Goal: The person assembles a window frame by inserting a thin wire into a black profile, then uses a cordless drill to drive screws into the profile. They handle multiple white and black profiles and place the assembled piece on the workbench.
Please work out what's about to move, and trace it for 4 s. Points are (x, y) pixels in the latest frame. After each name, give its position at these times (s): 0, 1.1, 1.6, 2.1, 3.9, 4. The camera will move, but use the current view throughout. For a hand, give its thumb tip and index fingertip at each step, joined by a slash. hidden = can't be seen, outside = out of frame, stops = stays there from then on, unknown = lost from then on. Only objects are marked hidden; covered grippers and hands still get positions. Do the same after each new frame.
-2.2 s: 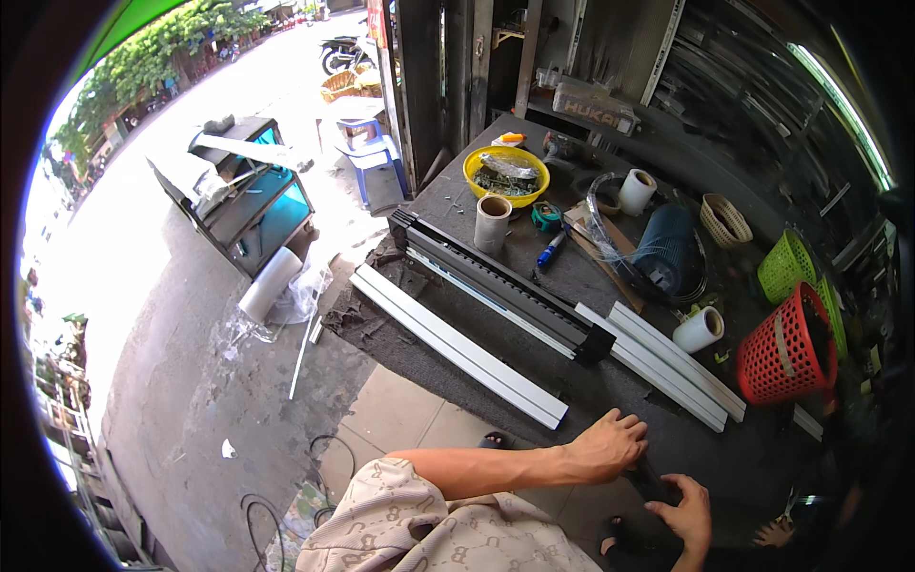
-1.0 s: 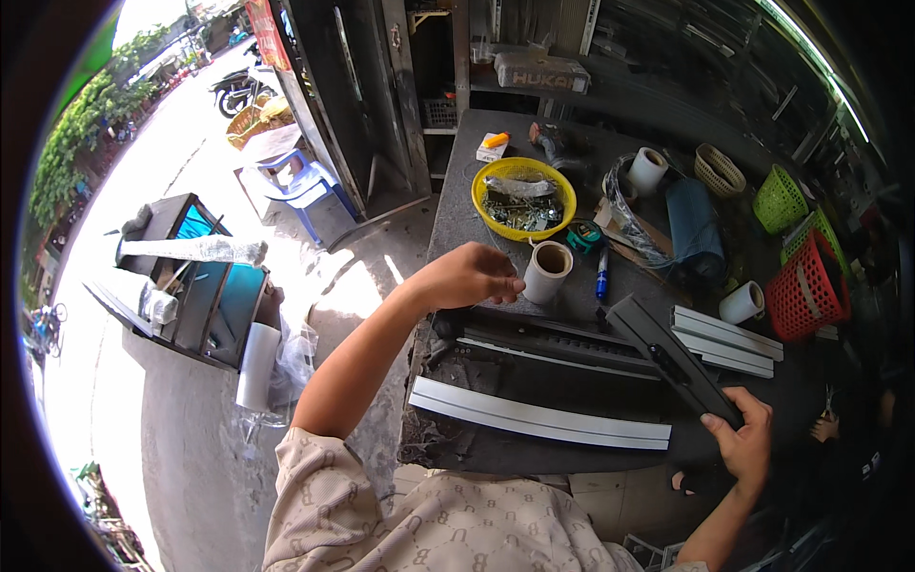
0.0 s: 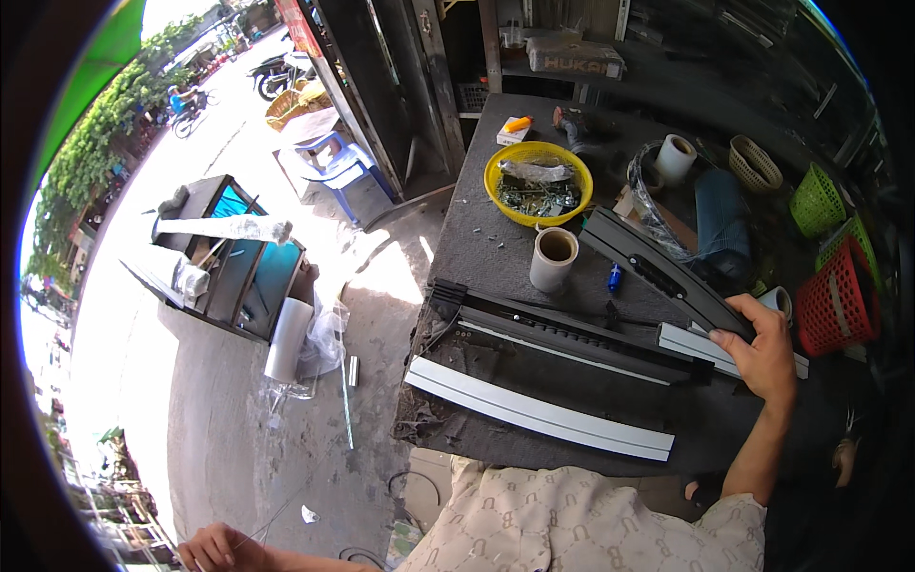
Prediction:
black profile with latch: (666, 276) (604, 291) (579, 309) (534, 313) (570, 331) (569, 332)
black and white window frame assembly: (558, 335) (575, 339) (562, 372) (538, 368) (557, 376) (557, 377)
left hand: outside/(201, 570) (560, 355)/(567, 324) (556, 395)/(573, 344) (578, 414)/(581, 348) (487, 392)/(513, 303) (485, 391)/(510, 305)
right hand: (716, 334)/(724, 313) (661, 325)/(662, 304) (631, 338)/(632, 315) (593, 341)/(587, 317) (578, 415)/(619, 330) (581, 416)/(619, 335)

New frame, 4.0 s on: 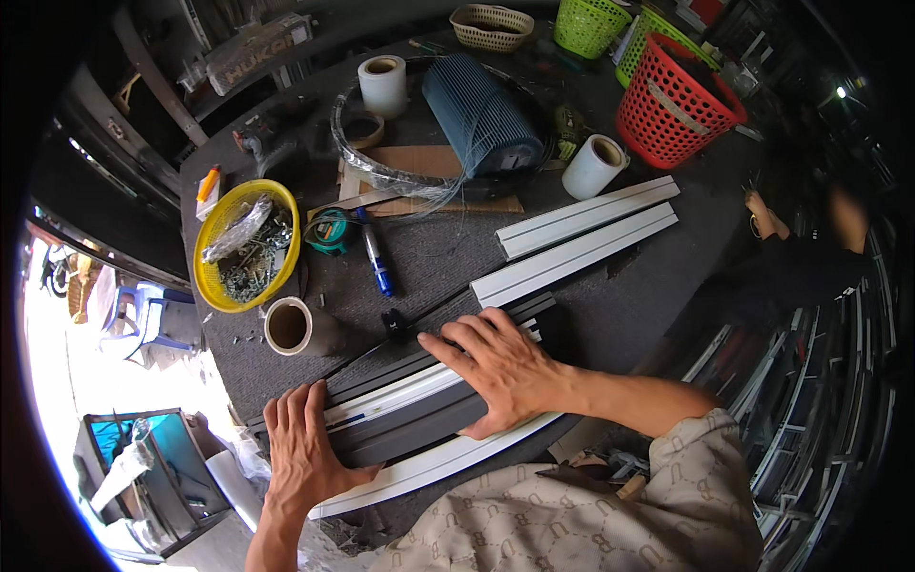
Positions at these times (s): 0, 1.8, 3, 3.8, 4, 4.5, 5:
black and white window frame assembly: (415, 408) (404, 378) (404, 378) hidden hidden hidden hidden
left hand: (370, 469)/(316, 387) (249, 448)/(237, 434) (690, 277)/(695, 259) (718, 182)/(717, 169) (740, 171)/(739, 161) (760, 139)/(762, 134) (726, 76)/(723, 75)
right hand: (465, 428)/(432, 335) (497, 446)/(514, 412) (725, 316)/(729, 307) (753, 199)/(757, 193) (750, 192)/(753, 184) (768, 191)/(763, 190) (770, 178)/(769, 176)

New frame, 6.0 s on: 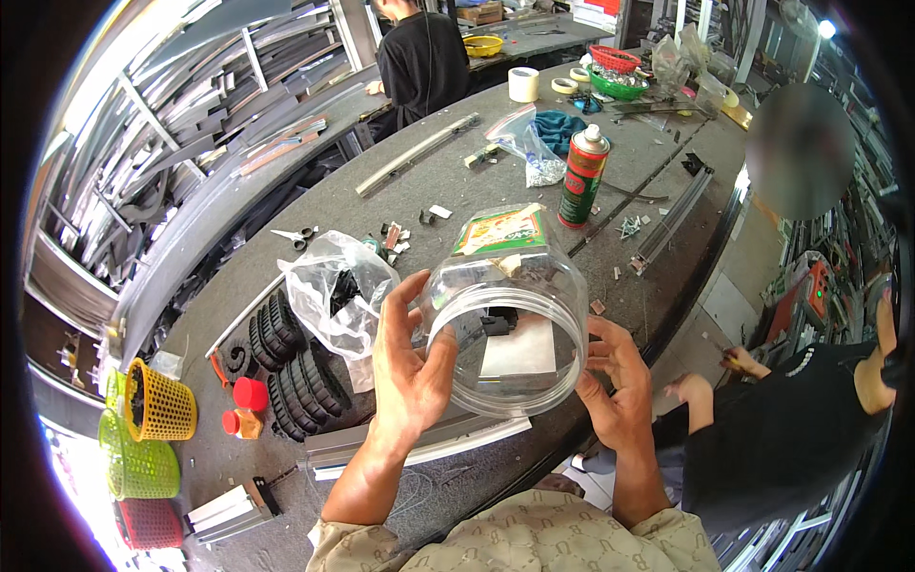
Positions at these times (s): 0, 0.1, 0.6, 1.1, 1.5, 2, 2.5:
clear plastic jar with label: (505, 307) (510, 305) (515, 308) (528, 304) (548, 301) (551, 230) (509, 195)
left hand: (443, 333)/(421, 280) (448, 334)/(425, 277) (459, 345)/(432, 283) (502, 368)/(447, 292) (409, 361)/(378, 315) (411, 383)/(383, 331) (414, 423)/(392, 378)
right hand: (570, 374)/(586, 324) (575, 371)/(590, 322) (588, 363)/(596, 325) (595, 374)/(611, 312) (628, 339)/(621, 304) (641, 191)/(631, 176) (557, 103)/(562, 145)

